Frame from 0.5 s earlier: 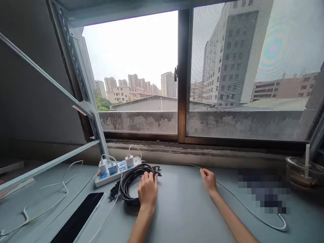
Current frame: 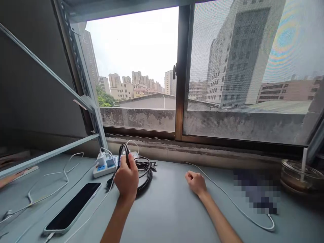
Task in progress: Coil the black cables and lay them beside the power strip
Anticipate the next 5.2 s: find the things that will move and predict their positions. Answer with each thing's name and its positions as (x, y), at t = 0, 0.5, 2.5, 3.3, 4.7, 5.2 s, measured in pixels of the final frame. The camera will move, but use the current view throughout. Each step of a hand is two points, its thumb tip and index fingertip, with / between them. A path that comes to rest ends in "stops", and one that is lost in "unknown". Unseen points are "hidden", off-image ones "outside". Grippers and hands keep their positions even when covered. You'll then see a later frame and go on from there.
black cable: (124, 159) (172, 143) (187, 145) (180, 155) (175, 147) (184, 140)
left hand: (130, 157)/(132, 159) (175, 144)/(180, 152) (167, 133)/(173, 134) (176, 142)/(193, 150) (146, 132)/(159, 144) (121, 137)/(139, 148)
right hand: (184, 171)/(190, 180) (185, 143)/(174, 146) unknown

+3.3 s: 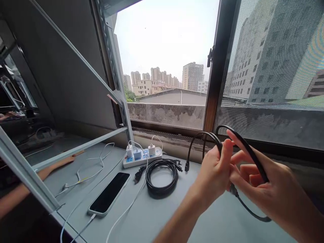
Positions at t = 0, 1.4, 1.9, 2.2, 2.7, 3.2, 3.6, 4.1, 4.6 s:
black cable: (230, 159) (221, 146) (242, 140) (232, 146) (224, 165) (241, 159) (222, 160) (238, 158) (236, 148)
left hand: (228, 141)/(245, 154) (184, 125)/(198, 141) (156, 129)/(175, 144) (186, 129)/(204, 154) (212, 139)/(212, 166) (218, 146)/(206, 119) (197, 132)/(190, 151) (219, 152)/(217, 172) (226, 149)/(228, 148)
right hand: (230, 166)/(228, 132) (228, 151)/(228, 132) (257, 140)/(254, 134) (234, 149)/(233, 140) (218, 155)/(218, 154) (245, 158)/(243, 158) (233, 147)/(243, 134) (248, 143)/(251, 131) (246, 150)/(250, 137)

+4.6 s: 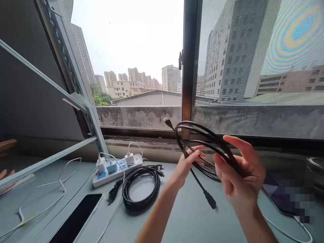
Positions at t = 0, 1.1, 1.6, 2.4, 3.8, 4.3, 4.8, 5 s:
black cable: (208, 151) (203, 160) (195, 160) (198, 158) (194, 152) (190, 173) (192, 179) (193, 180)
left hand: (200, 152)/(203, 150) (185, 155)/(189, 140) (177, 155)/(183, 155) (174, 156)/(182, 158) (179, 144)/(181, 159) (180, 165)/(174, 163) (178, 178)/(176, 168) (178, 178)/(178, 171)
right hand: (214, 153)/(216, 141) (205, 142)/(206, 133) (200, 144)/(204, 138) (209, 143)/(210, 143) (207, 140)/(212, 140) (199, 167)/(199, 164) (200, 173)/(201, 170) (200, 174)/(201, 171)

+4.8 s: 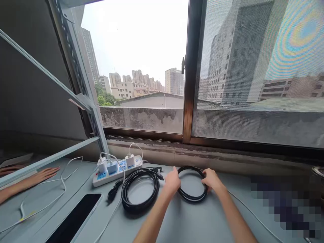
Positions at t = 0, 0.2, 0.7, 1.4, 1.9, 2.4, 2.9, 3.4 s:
black cable: (140, 190) (140, 190) (140, 190) (140, 190) (140, 190) (140, 189) (140, 183) (147, 157)
left hand: (178, 181)/(176, 171) (178, 182)/(178, 174) (182, 182)/(179, 179) (165, 164)/(163, 167) (163, 183)/(159, 178) (158, 177)/(155, 169) (143, 159)/(145, 156) (144, 136)/(140, 133)
right hand: (201, 178)/(202, 174) (201, 179)/(202, 176) (202, 180)/(203, 175) (203, 170)/(204, 168) (199, 169)/(199, 169) (199, 166)/(199, 166) (200, 166)/(199, 166) (192, 178)/(189, 174)

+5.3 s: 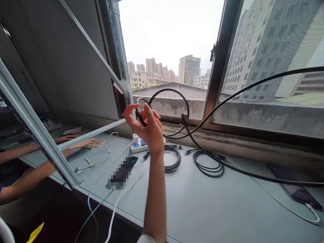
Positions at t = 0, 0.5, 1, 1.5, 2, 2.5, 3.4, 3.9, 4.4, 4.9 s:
black cable: (187, 125) (206, 131) (230, 139) (274, 149) (261, 131) (235, 145) (215, 123) (228, 127) (224, 129) (222, 115)

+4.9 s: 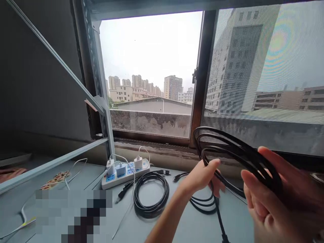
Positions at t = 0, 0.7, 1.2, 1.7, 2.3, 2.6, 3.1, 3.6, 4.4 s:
black cable: (233, 165) (206, 137) (189, 153) (188, 153) (188, 148) (187, 147) (189, 163) (173, 178) (195, 195)
right hand: (241, 172)/(255, 150) (219, 140)/(222, 140) (196, 145)/(203, 128) (198, 142)/(201, 139) (197, 147)/(201, 147) (197, 147)/(198, 148) (206, 169)/(208, 185) (186, 168)/(187, 153) (204, 185)/(208, 176)

